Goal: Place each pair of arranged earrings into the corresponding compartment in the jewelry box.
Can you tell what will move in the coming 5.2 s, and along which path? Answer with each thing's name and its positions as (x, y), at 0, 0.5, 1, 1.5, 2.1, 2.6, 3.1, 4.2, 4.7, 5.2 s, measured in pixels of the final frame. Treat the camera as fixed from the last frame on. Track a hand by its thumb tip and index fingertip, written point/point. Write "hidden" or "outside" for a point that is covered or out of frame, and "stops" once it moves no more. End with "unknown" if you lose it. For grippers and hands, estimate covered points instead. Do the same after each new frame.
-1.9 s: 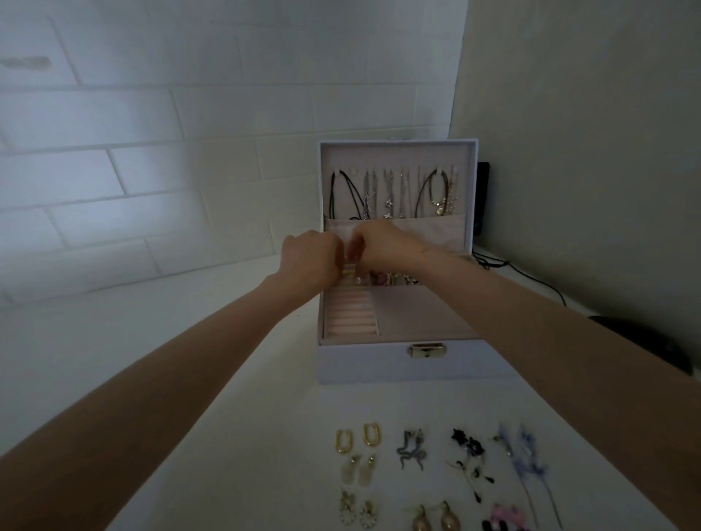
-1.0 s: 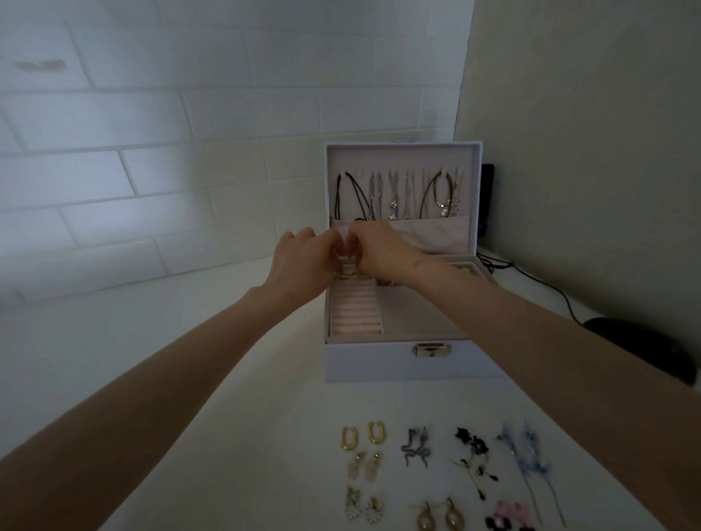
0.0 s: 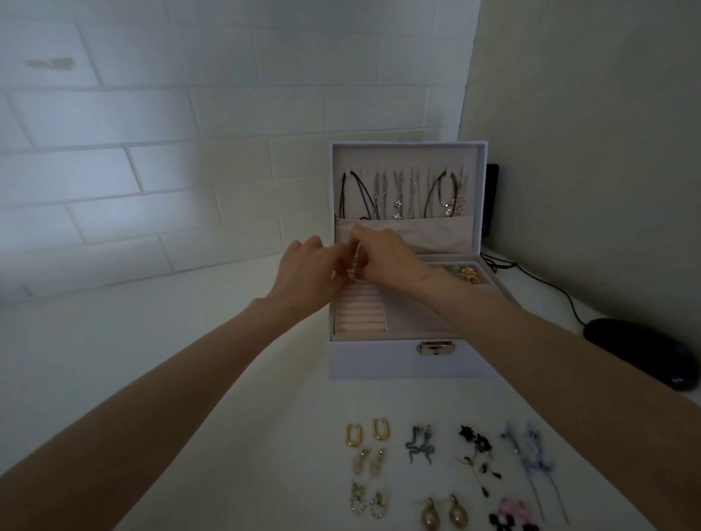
left hand: (347, 269)/(347, 257) (348, 270)/(338, 264) (349, 263)/(338, 257) (351, 258)/(343, 251) (341, 275)/(336, 274) (342, 272)/(335, 279) (334, 272)/(335, 271) (332, 294)/(345, 287) (368, 409)/(361, 391) (370, 427)/(368, 403)
right hand: (361, 267)/(350, 254) (356, 275)/(349, 274) (350, 268)/(344, 260) (355, 261)/(353, 258) (351, 268)/(350, 266) (352, 269)/(350, 270) (377, 257)/(363, 258) (381, 266)/(365, 263) (379, 414)/(368, 409) (371, 419)/(378, 404)

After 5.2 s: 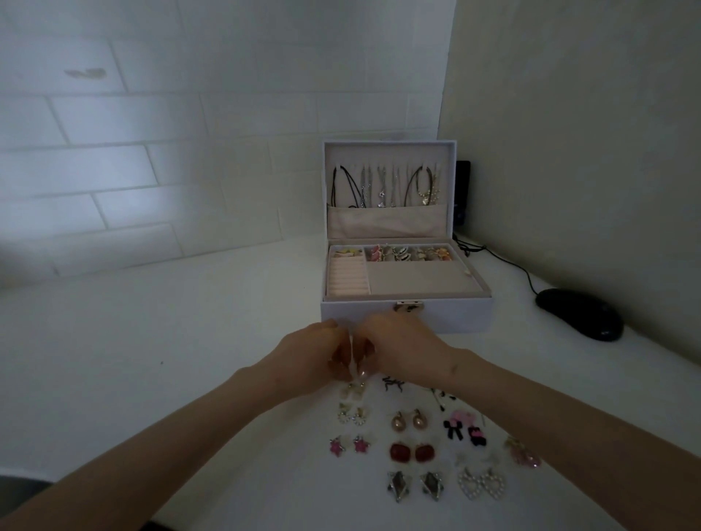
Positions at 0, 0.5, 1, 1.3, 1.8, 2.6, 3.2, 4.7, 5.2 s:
gold oblong hoop earring: (363, 373) (365, 286) (357, 254) hidden hidden (353, 256) stops
left hand: (354, 369)/(353, 352) (342, 285)/(336, 279) (342, 244)/(344, 241) (338, 242)/(341, 241) (342, 243)/(343, 246) (351, 373)/(345, 361) (358, 359)/(351, 355) (346, 251)/(346, 250) (346, 246)/(344, 245)
right hand: (356, 363)/(362, 353) (366, 291)/(361, 280) (362, 252)/(357, 248) (357, 253)/(348, 254) (356, 253)/(350, 259) (349, 381)/(349, 371) (359, 358)/(356, 352) (353, 261)/(350, 254) (357, 249)/(357, 250)

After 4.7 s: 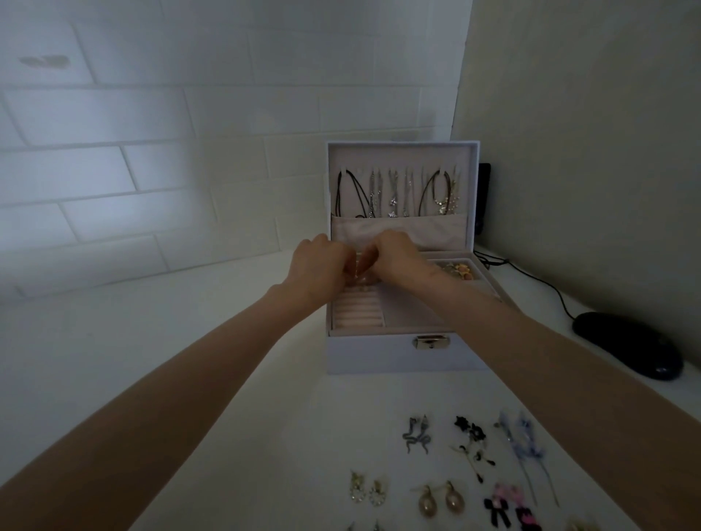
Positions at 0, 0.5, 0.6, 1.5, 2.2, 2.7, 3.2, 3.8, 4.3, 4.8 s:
left hand: (354, 269)/(354, 267) (354, 263)/(351, 261) (354, 261)/(351, 258) (349, 267)/(351, 263) (358, 272)/(354, 263) (353, 275)/(350, 266) (349, 270)/(350, 267) (366, 273)/(361, 270) (344, 264)/(345, 262) (337, 292)/(342, 293)
right hand: (361, 280)/(358, 271) (366, 266)/(366, 267) (364, 266)/(363, 266) (370, 280)/(363, 280) (366, 275)/(367, 277) (358, 278)/(351, 278) (359, 281)/(360, 274) (371, 276)/(371, 276) (382, 269)/(361, 268) (383, 287)/(357, 281)

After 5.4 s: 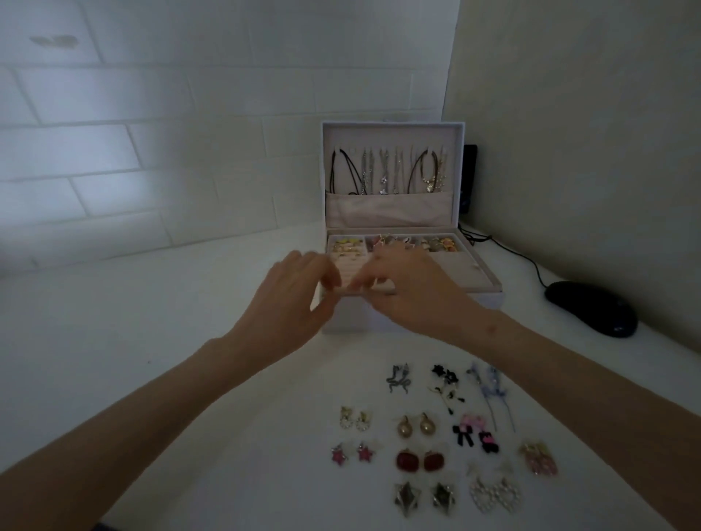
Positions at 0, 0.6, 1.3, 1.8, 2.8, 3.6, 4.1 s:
sparkly round bow earring: (346, 417) (350, 416) hidden hidden hidden (344, 260) hidden
sparkly round bow earring: (363, 422) (364, 416) (372, 273) (361, 264) (357, 266) stops
left hand: (339, 295)/(336, 290) (358, 411)/(354, 407) (346, 269)/(338, 267) (341, 260)/(342, 259) (341, 251)/(348, 252) stops
right hand: (363, 292)/(348, 285) (360, 404)/(357, 404) (372, 273)/(372, 264) (358, 260)/(359, 254) (352, 262)/(349, 255) (349, 260)/(347, 258) (355, 261)/(352, 263)

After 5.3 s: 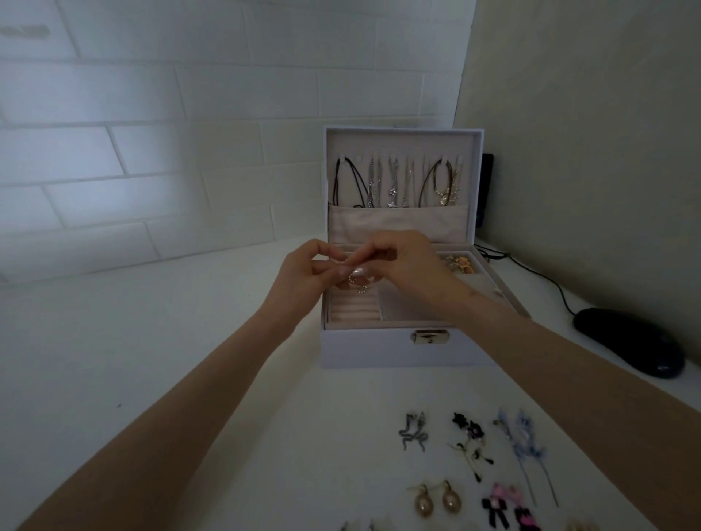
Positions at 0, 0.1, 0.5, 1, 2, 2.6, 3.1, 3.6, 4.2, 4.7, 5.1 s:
left hand: (349, 270)/(344, 262) (348, 269)/(344, 263) (351, 272)/(349, 272) (342, 271)/(343, 270) (333, 272)/(338, 286) (330, 274)/(335, 281) (334, 273)/(349, 282) (342, 283)/(342, 296) (327, 269)/(343, 275) (310, 267)/(340, 264) (336, 286)/(341, 292)
right hand: (359, 272)/(346, 261) (356, 271)/(349, 263) (353, 275)/(353, 269) (347, 286)/(343, 280) (349, 282)/(341, 280) (350, 281)/(341, 283) (386, 274)/(358, 274) (391, 285)/(364, 282) (385, 281)/(360, 276) (393, 282)/(367, 272) (376, 271)/(356, 276)

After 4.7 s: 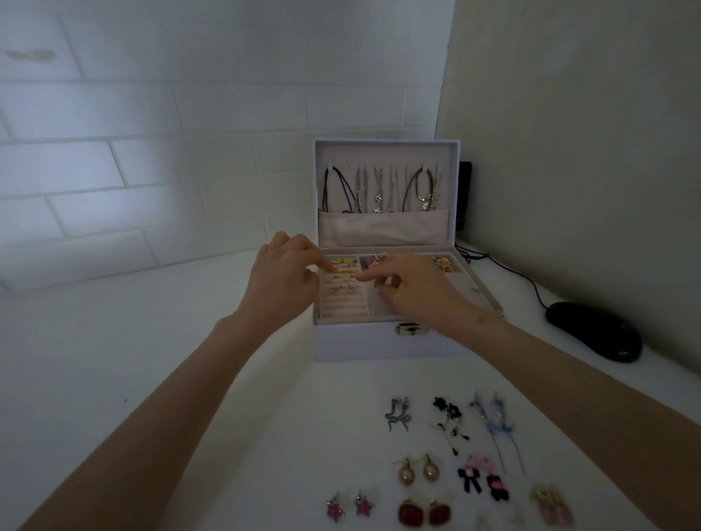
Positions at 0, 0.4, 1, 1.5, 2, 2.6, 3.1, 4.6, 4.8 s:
left hand: (302, 269)/(329, 266) (326, 285)/(331, 292) (317, 289)/(330, 296) (310, 291)/(331, 296) (318, 283)/(319, 281) (332, 271)/(313, 268) (335, 273)/(326, 272) stops
right hand: (379, 281)/(355, 273) (362, 272)/(344, 276) (336, 277)/(328, 280) (330, 285)/(327, 283) (331, 283)/(326, 276) (326, 275)/(323, 270) (332, 274)/(332, 271) (334, 278)/(333, 274) (336, 283)/(335, 278)

